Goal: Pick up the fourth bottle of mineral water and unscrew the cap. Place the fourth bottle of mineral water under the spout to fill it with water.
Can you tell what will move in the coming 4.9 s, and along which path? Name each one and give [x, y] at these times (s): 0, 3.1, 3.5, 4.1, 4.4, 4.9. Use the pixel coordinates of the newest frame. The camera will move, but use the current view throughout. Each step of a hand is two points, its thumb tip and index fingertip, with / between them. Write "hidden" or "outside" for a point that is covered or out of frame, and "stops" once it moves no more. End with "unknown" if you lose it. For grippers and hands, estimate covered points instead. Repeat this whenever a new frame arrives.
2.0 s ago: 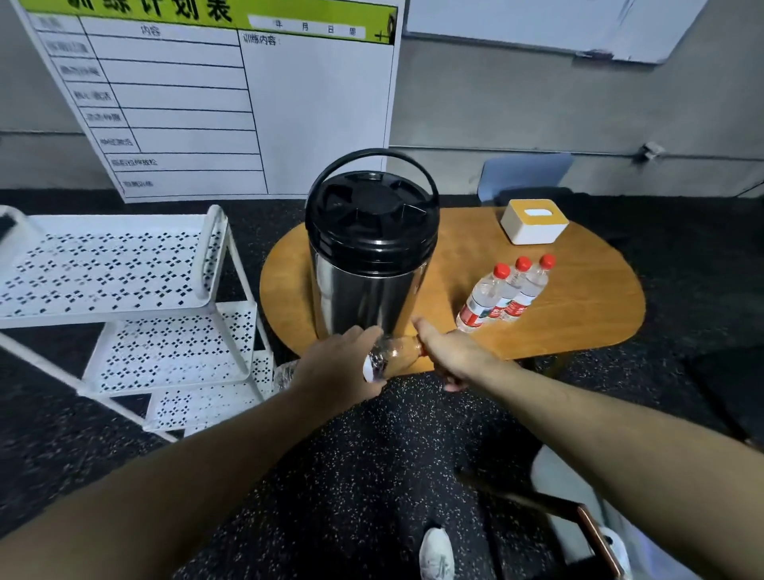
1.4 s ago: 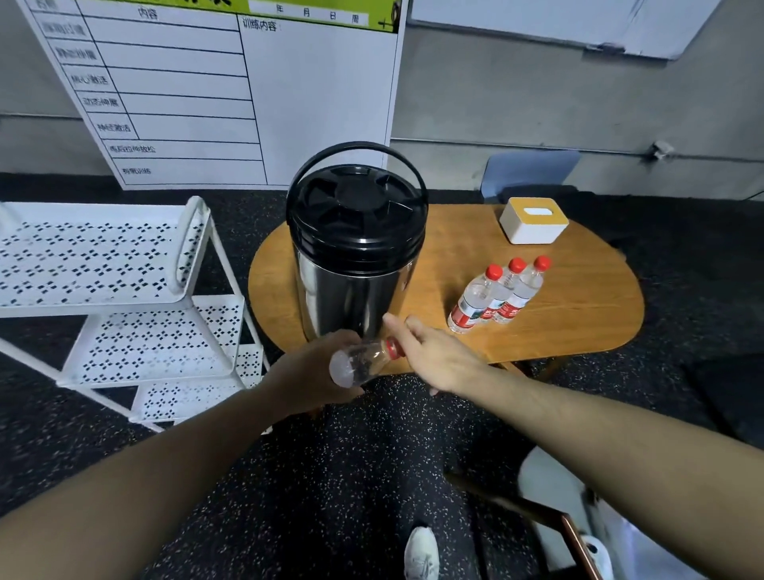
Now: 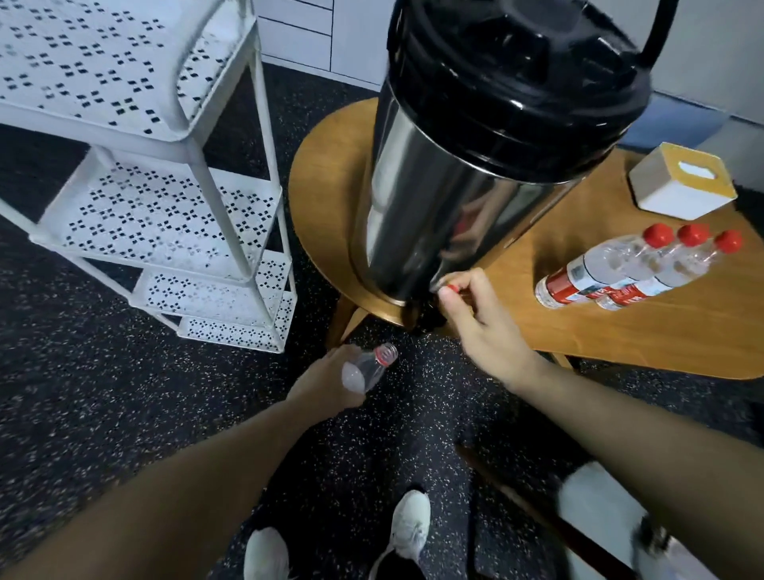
clear plastic water bottle with red label: [356, 375] hidden [381, 386] [385, 367] stops
red bottle cap: [452, 288] [394, 366] [395, 363] [396, 357] [396, 354] [397, 349]
right hand: [440, 287]/[442, 297] [380, 379]/[386, 353] [380, 373]/[384, 352] [383, 364]/[389, 345] [383, 359]/[388, 344] [384, 351]/[388, 341]

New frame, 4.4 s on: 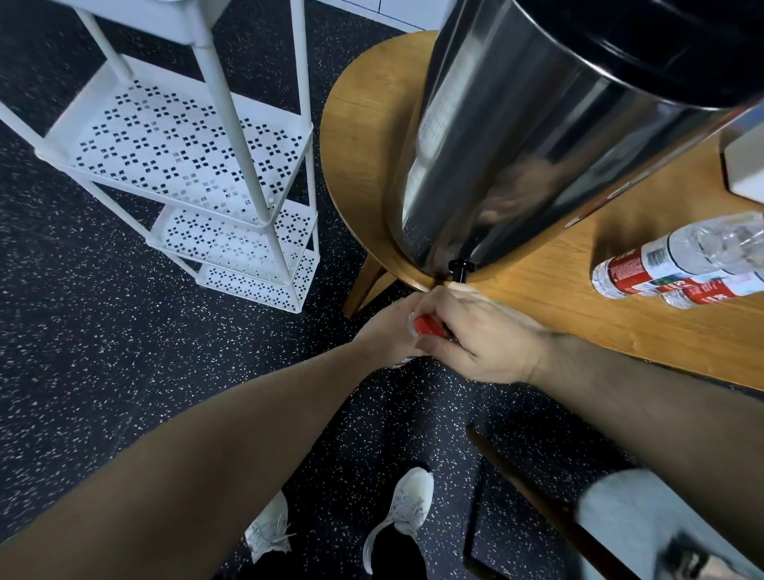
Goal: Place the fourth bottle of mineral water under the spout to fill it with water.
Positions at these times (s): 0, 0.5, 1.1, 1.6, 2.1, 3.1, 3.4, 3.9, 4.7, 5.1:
red bottle cap: [429, 325] [431, 320] [432, 317] [432, 314] [435, 316] [436, 314] [435, 320] [431, 350] [478, 322] [509, 315]
left hand: [434, 340]/[434, 308] [440, 342]/[438, 306] [438, 342]/[435, 304] [433, 341]/[431, 304] [437, 344]/[433, 305] [438, 343]/[434, 305] [436, 341]/[434, 304] [433, 319]/[438, 302] [438, 347]/[437, 306] [432, 352]/[434, 301]
right hand: [413, 330]/[418, 313] [415, 320]/[419, 309] [418, 317]/[421, 308] [421, 315]/[421, 306] [422, 318]/[426, 309] [426, 315]/[427, 306] [423, 320]/[428, 309] [414, 358]/[424, 339] [459, 326]/[465, 297] [496, 319]/[502, 303]

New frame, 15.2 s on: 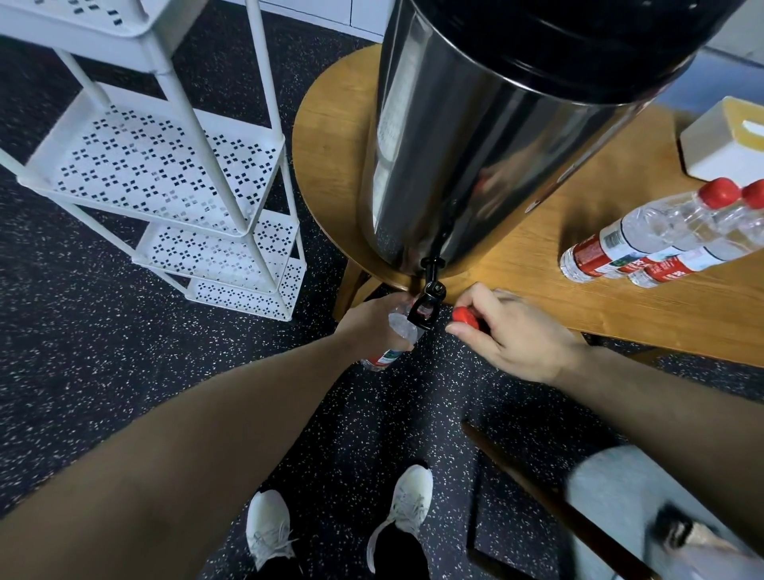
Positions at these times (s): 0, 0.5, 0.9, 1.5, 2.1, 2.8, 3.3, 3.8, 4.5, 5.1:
red bottle cap: [464, 317] [461, 313] [461, 309] [460, 307] [461, 308] [460, 307] [448, 293] [428, 294] stops
right hand: [449, 326]/[457, 308] [446, 321]/[455, 302] [445, 318]/[454, 301] [445, 315]/[454, 298] [445, 316]/[455, 299] [447, 313]/[456, 299] [434, 293]/[442, 286] [420, 297]/[420, 286] [419, 286]/[422, 289] [415, 290]/[421, 289]

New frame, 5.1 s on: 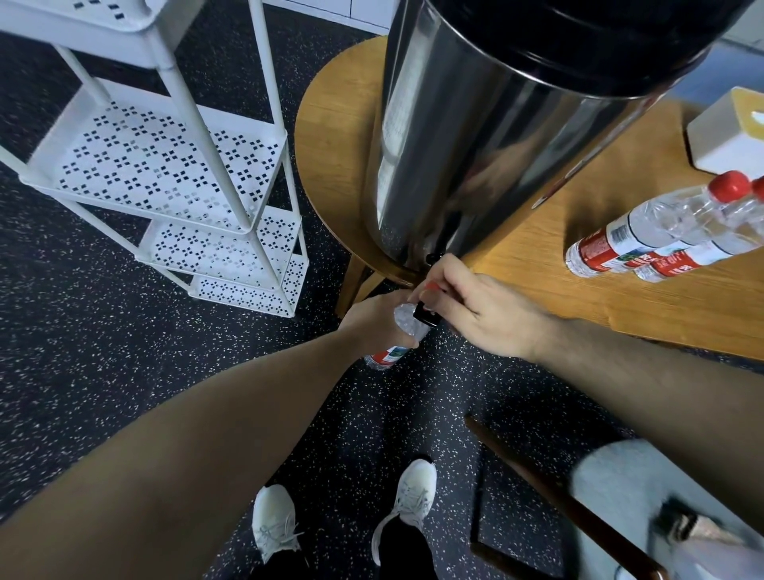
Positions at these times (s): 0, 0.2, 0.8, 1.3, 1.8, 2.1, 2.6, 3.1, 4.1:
right hand: [423, 287]/[428, 286] [420, 288]/[425, 286] [424, 288]/[429, 283] [415, 294]/[423, 296] stops

